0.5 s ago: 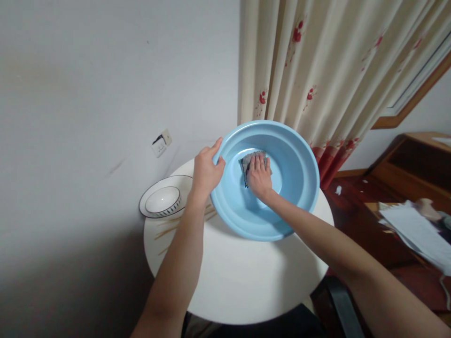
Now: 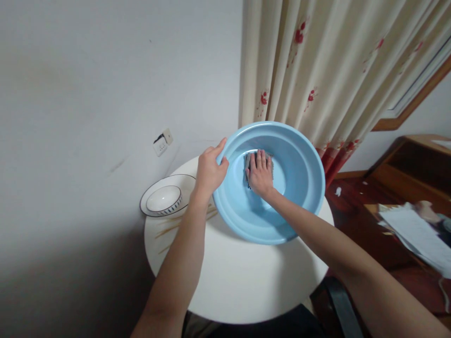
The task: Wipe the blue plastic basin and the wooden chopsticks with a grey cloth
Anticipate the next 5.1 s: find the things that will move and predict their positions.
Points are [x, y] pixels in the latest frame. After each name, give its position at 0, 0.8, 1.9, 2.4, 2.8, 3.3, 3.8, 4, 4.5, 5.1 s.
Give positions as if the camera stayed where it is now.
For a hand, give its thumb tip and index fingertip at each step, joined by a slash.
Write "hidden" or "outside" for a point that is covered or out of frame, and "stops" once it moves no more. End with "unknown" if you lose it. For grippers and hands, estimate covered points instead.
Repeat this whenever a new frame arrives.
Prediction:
grey cloth: [254, 166] [245, 180] [272, 178] [265, 205] [246, 208] [258, 206] [269, 188] [269, 196] [272, 188] [248, 172]
right hand: [246, 170]/[250, 155] [235, 199]/[229, 183] [268, 171]/[275, 169] [270, 196]/[270, 198] [245, 202]/[252, 206] [260, 198]/[263, 197] [272, 178]/[276, 174] [271, 187]/[270, 185] [269, 186]/[274, 181] [238, 184]/[233, 174]

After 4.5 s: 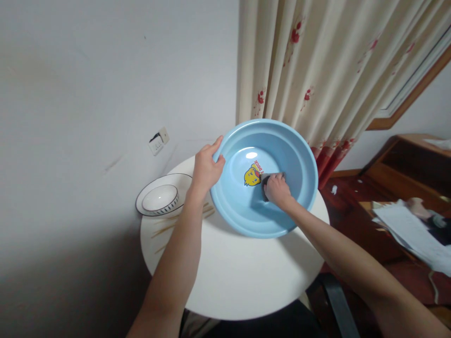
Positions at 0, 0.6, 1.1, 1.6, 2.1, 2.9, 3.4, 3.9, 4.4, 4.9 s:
grey cloth: [268, 186] [245, 170] [249, 169] [252, 171] [246, 173] [268, 159] [271, 194] [266, 168] [241, 171] [244, 192]
right hand: [266, 185]/[271, 179] [235, 183]/[230, 173] [238, 179]/[237, 163] [239, 187]/[230, 170] [238, 193]/[226, 179] [260, 164]/[258, 148] [269, 193]/[270, 194] [267, 166]/[266, 160] [232, 179]/[223, 176] [240, 208]/[231, 207]

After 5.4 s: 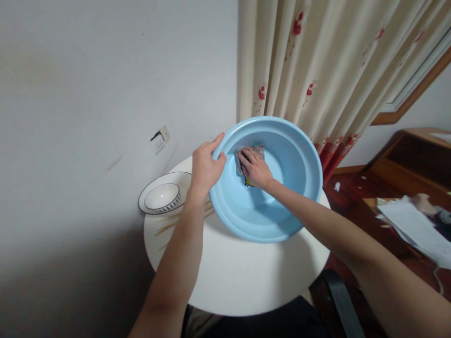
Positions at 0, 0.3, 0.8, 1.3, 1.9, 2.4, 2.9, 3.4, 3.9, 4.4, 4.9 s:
blue plastic basin: [266, 179] [264, 178] [264, 177] [262, 177] [263, 177] [263, 180] [256, 179] [255, 179] [264, 179] [260, 175] [259, 175]
grey cloth: [249, 161] [268, 168] [252, 208] [249, 210] [263, 207] [261, 212] [270, 171] [288, 177] [263, 208] [259, 206] [269, 204]
left hand: [222, 153]/[224, 133] [220, 154]/[222, 135] [218, 154]/[218, 135] [216, 154]/[214, 139] [218, 153]/[216, 136] [218, 160]/[216, 148] [215, 163]/[212, 159] [215, 162]/[207, 154] [251, 183]/[258, 178] [247, 198]/[253, 192] [244, 196]/[248, 197]
right hand: [243, 167]/[238, 154] [266, 167]/[269, 158] [248, 205]/[254, 210] [251, 208]/[248, 211] [263, 207]/[262, 209] [262, 214]/[257, 211] [272, 171]/[268, 166] [292, 179]/[289, 169] [263, 214]/[259, 202] [257, 208]/[256, 199] [268, 204]/[268, 201]

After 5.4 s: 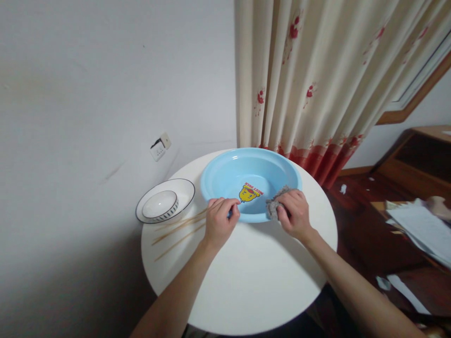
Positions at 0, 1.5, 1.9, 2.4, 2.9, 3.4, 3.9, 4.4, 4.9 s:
blue plastic basin: [251, 184] [261, 181] [258, 182] stops
grey cloth: [277, 205] [261, 206] [256, 210] [276, 203] [277, 202] [271, 208] [279, 198] [269, 204] [276, 200]
left hand: [234, 205]/[240, 206] [242, 215]/[249, 205] [244, 212]/[250, 203] [247, 211]/[249, 213] [246, 210]/[247, 211] [245, 210]/[246, 210] [234, 208]/[246, 199] [247, 212]/[254, 208] [245, 211]/[253, 208]
right hand: [278, 206]/[274, 206] [265, 201]/[265, 208] [260, 204]/[260, 211] [275, 206]/[272, 208] [274, 208]/[270, 208] [274, 208]/[269, 205] [277, 201]/[273, 202] [265, 207]/[262, 205] [274, 205]/[270, 204]

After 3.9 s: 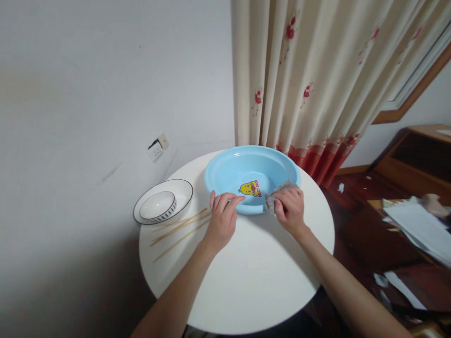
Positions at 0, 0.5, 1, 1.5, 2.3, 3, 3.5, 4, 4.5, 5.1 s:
grey cloth: [278, 196] [268, 202] [274, 199] [269, 201] [271, 201] [276, 198] [277, 198] [270, 201] [282, 193] [269, 201]
left hand: [233, 207]/[245, 198] [245, 211]/[253, 207] [244, 210]/[252, 207] [251, 214]/[257, 208] [251, 212]/[257, 208] [250, 215]/[257, 209] [249, 214]/[255, 211] [246, 212]/[252, 210] [244, 214]/[251, 211] [253, 216]/[258, 210]
right hand: [276, 200]/[272, 201] [264, 206]/[260, 204] [273, 204]/[269, 202] [268, 208]/[263, 204] [269, 209]/[265, 204] [275, 208]/[270, 205] [278, 205]/[273, 203] [270, 209]/[265, 205] [283, 199]/[278, 198] [269, 209]/[264, 207]

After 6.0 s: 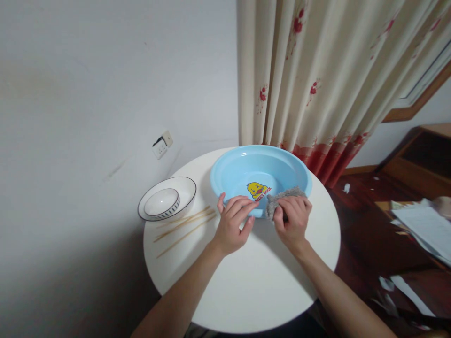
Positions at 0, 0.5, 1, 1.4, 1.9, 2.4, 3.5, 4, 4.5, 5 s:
grey cloth: [281, 201] [280, 202] [285, 198] [272, 204] [284, 197] [280, 199] [287, 196] [276, 201] [269, 204] [269, 204]
left hand: [252, 215]/[260, 205] [252, 212]/[257, 211] [252, 212]/[252, 210] [253, 210]/[254, 208] [249, 211]/[250, 209] [249, 211]/[256, 202] [248, 211]/[253, 202] stops
right hand: [279, 207]/[275, 207] [278, 210]/[272, 207] [285, 204]/[280, 206] [270, 211]/[264, 206] [284, 203]/[278, 202] [277, 203]/[274, 204] [285, 199]/[280, 200] [272, 210]/[266, 201] [267, 198]/[264, 196] [269, 198]/[263, 197]

